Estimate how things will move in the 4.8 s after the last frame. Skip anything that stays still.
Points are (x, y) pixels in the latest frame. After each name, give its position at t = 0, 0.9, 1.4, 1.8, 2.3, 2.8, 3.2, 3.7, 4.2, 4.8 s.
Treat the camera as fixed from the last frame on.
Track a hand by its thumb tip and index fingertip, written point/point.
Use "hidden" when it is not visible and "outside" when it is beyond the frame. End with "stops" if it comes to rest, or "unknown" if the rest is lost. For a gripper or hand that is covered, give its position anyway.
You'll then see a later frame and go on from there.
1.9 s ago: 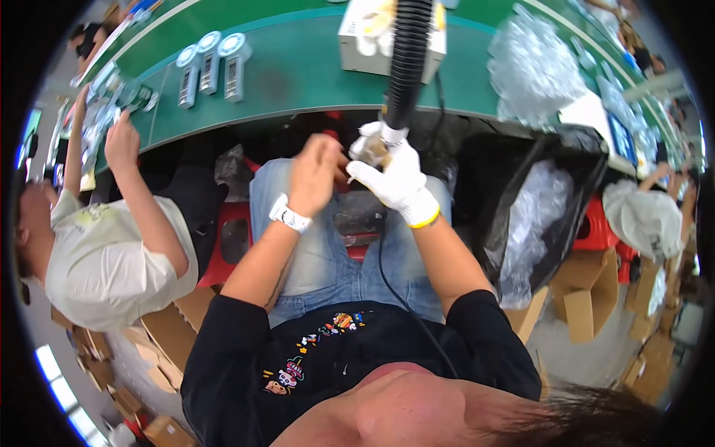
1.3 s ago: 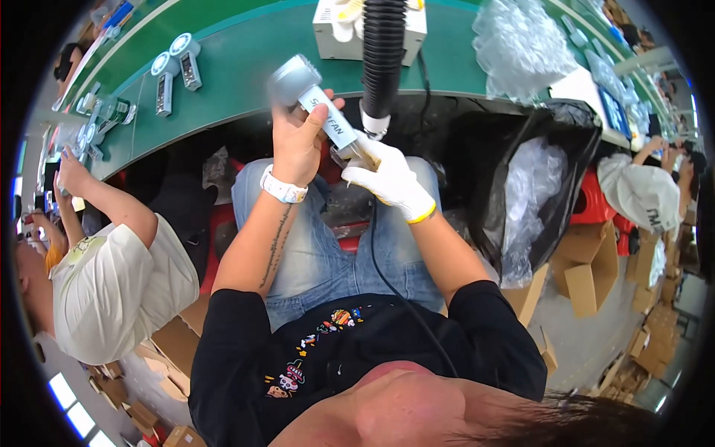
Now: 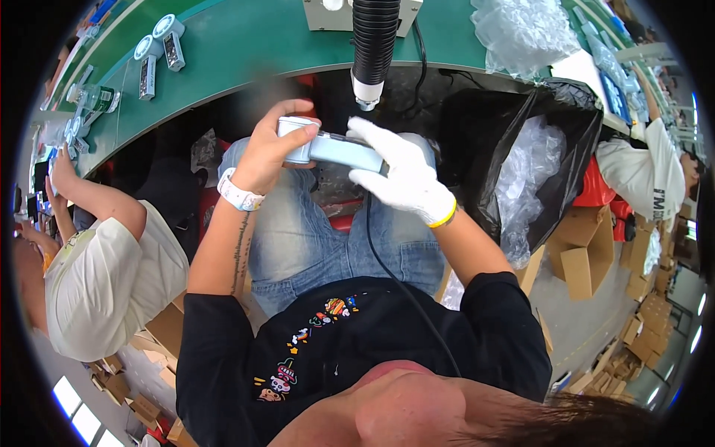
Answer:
light blue handheld fan: (327, 148) outside outside outside hidden hidden hidden hidden hidden hidden
light blue handheld fan: hidden hidden hidden hidden (197, 24) (202, 24) (293, 88) (335, 120) (316, 134) (285, 109)
clear tinted plastic cover: (341, 137) hidden hidden hidden hidden hidden hidden hidden (334, 127) (313, 102)
clear tinted plastic cover: hidden hidden (380, 105) (345, 135) (352, 124) (359, 121) (343, 132) (341, 143) hidden hidden
small clear plastic bag: hidden hidden (375, 109) (342, 137) (437, 124) hidden hidden hidden hidden hidden
left hand: (306, 133)/(313, 111) outside (306, 84)/(336, 83) (354, 129)/(355, 104) (337, 115)/(343, 125) (210, 30)/(182, 12) (297, 78)/(245, 53) (325, 103)/(306, 82) (310, 123)/(303, 103) (279, 133)/(249, 102)
right hand: (354, 172)/(356, 122) outside (383, 108)/(390, 80) (342, 135)/(348, 108) (339, 129)/(354, 98) (360, 114)/(341, 99) (345, 141)/(342, 115) (367, 107)/(345, 102) (345, 159)/(352, 110) (387, 126)/(386, 74)

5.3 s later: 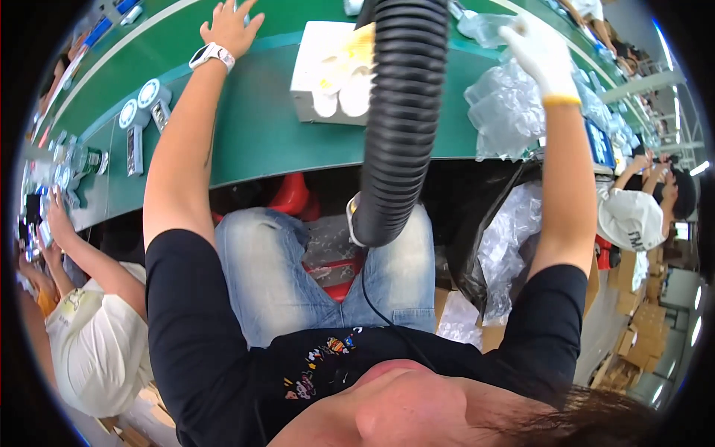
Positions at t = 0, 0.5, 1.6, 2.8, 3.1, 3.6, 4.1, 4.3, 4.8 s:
light blue handheld fan: (254, 121) (241, 27) hidden hidden hidden hidden hidden hidden hidden
light blue handheld fan: hidden hidden (189, 104) (296, 206) (317, 211) (312, 245) (341, 296) (206, 146) (252, 27)
clear tinted plastic cover: (489, 29) (339, 220) (339, 207) (341, 248) (345, 258) (352, 276) (359, 294) hidden hidden
small clear plastic bag: (485, 28) (334, 224) (414, 245) hidden hidden hidden hidden hidden hidden
left hand: (245, 16)/(246, 3) (308, 203)/(332, 188) (306, 218)/(305, 210) (293, 195)/(255, 167) (306, 202)/(284, 176) (296, 234)/(294, 211) (343, 312)/(338, 298) (188, 176)/(162, 151) (263, 59)/(249, 39)
right hand: (504, 31)/(514, 29) (322, 240)/(333, 194) (324, 225)/(324, 190) (333, 255)/(343, 216) (359, 210)/(355, 185) (343, 266)/(344, 223) (356, 310)/(351, 287) (470, 133)/(484, 120) (507, 145)/(508, 131)

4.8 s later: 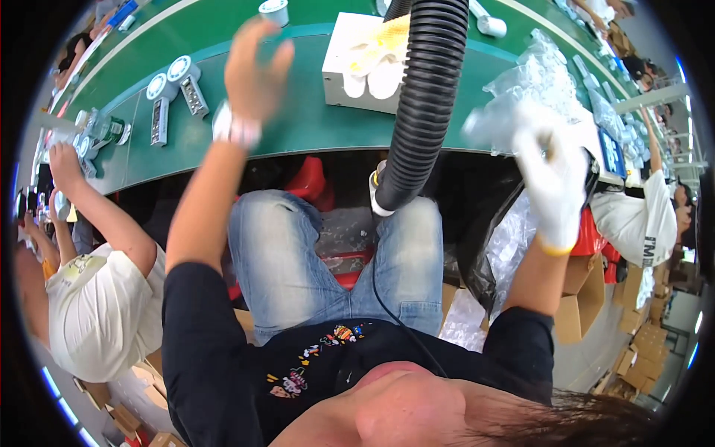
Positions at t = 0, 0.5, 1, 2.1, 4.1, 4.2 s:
light blue handheld fan: (189, 85) (189, 85) (189, 85) (336, 192) (291, 10) (291, 10)
clear tinted plastic cover: (497, 125) (355, 201) (358, 228) hidden hidden hidden
small clear plastic bag: (492, 125) (344, 212) hidden hidden hidden hidden
small clear plastic bag: hidden hidden hidden hidden (444, 169) (426, 179)
left hand: (287, 45)/(274, 26) (314, 192)/(322, 168) (329, 196)/(338, 203) (325, 207)/(319, 183) (290, 47)/(284, 33) (297, 91)/(299, 76)
right hand: (516, 133)/(518, 121) (338, 223)/(345, 185) (351, 226)/(370, 191) (347, 240)/(363, 196) (460, 166)/(467, 147) (438, 182)/(445, 161)

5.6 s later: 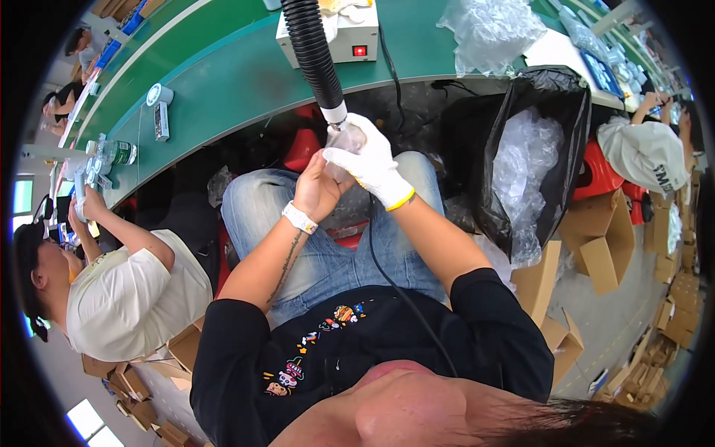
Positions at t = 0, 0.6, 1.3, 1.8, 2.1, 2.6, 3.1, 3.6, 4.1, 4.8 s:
light blue handheld fan: (160, 111) (160, 111) (160, 111) (160, 111) (158, 108) (307, 145) (329, 164) (310, 180) (349, 231) outside
clear tinted plastic cover: (344, 145) (342, 148) (368, 156) (334, 161) (357, 159) (357, 180) (342, 176) (324, 172) (366, 231) hidden
small clear plastic bag: (342, 150) (336, 138) (360, 146) (374, 200) (383, 233) stops
left hand: (326, 151)/(337, 147) (336, 143)/(321, 127) (335, 133)/(332, 127) (289, 159)/(288, 159) (170, 105)/(154, 116) (323, 148)/(315, 130) (331, 170)/(292, 135) (297, 170)/(294, 151) (357, 251)/(347, 225) (263, 5)/outside
right hand: (330, 153)/(341, 118) (358, 143)/(335, 142) (370, 159)/(368, 142) (323, 178)/(325, 147) (356, 179)/(356, 151) (355, 195)/(357, 167) (366, 156)/(352, 146) (346, 205)/(346, 162) (365, 243)/(365, 227) (472, 46)/(483, 42)

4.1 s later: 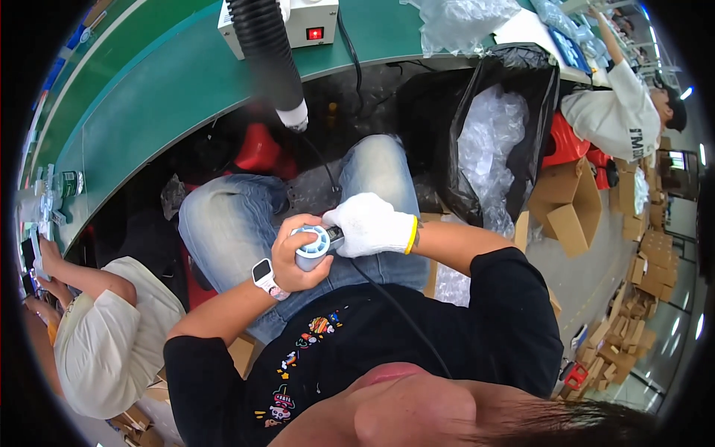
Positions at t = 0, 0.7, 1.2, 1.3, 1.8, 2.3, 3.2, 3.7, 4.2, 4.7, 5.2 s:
light blue handheld fan: (317, 240) outside hidden hidden hidden outside stops
light blue handheld fan: hidden hidden hidden hidden hidden hidden (78, 129) (125, 88) (298, 141) (263, 137) (278, 147)
clear tinted plastic cover: hidden hidden (294, 153) (289, 155) (289, 133) (324, 146) (356, 141) (315, 159) (342, 174) (325, 170) (312, 168)
small clear plastic bag: hidden hidden (290, 154) (285, 155) (446, 136) (446, 136) hidden hidden hidden hidden hidden
left hand: (329, 258)/(315, 235) outside (255, 137)/(282, 120) (253, 150)/(261, 121) (255, 133)/(270, 135) (265, 147)/(265, 142) (202, 138)/(193, 132) (131, 91)/(115, 76) (289, 122)/(276, 103) (267, 123)/(230, 107) (287, 144)/(245, 118)
right hand: (335, 246)/(332, 229) (442, 26)/(455, 22) (285, 160)/(289, 132) (283, 169)/(285, 141) (415, 154)/(402, 148) (315, 158)/(313, 136) (341, 153)/(348, 134) (311, 177)/(312, 138) (338, 197)/(343, 157) (314, 196)/(323, 147) (296, 170)/(312, 125)

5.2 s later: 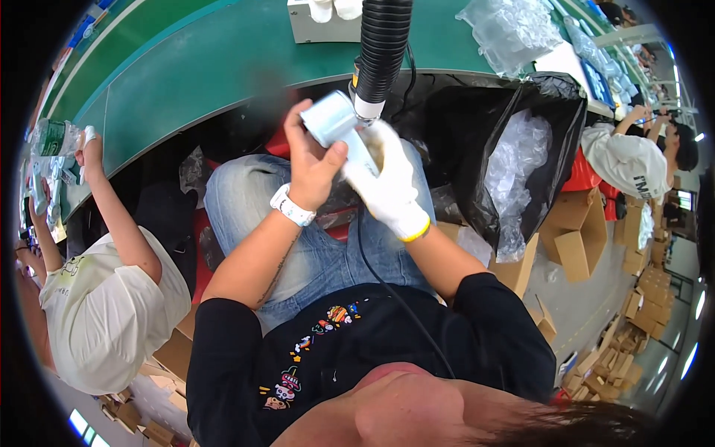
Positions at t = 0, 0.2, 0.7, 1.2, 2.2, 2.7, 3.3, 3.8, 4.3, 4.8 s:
light blue handheld fan: (342, 133) (322, 126) (333, 165) (364, 239) outside stops
clear tinted plastic cover: (355, 160) (351, 159) (339, 154) (367, 232) hidden hidden hidden hidden hidden hidden
clear tinted plastic cover: hidden hidden hidden hidden (416, 76) (346, 135) (362, 133) (376, 127) (386, 140) (374, 137)
small clear plastic bag: hidden hidden hidden hidden (397, 88) (330, 133) (348, 144) stops
left hand: (339, 132)/(298, 99) (318, 114)/(292, 94) (315, 153)/(310, 131) (360, 246)/(355, 218) (239, 63)/(251, 57) (320, 123)/(305, 89) (328, 119)/(340, 118) (305, 117)/(310, 114) (262, 79)/(248, 54) (247, 59)/(226, 38)
right hand: (342, 160)/(363, 118) (398, 134)/(390, 112) (359, 190)/(361, 146) (366, 243)/(363, 224) (443, 79)/(449, 68) (333, 150)/(340, 122) (351, 177)/(365, 147) (359, 139)/(365, 123) (384, 152)/(392, 143) (374, 148)/(380, 139)

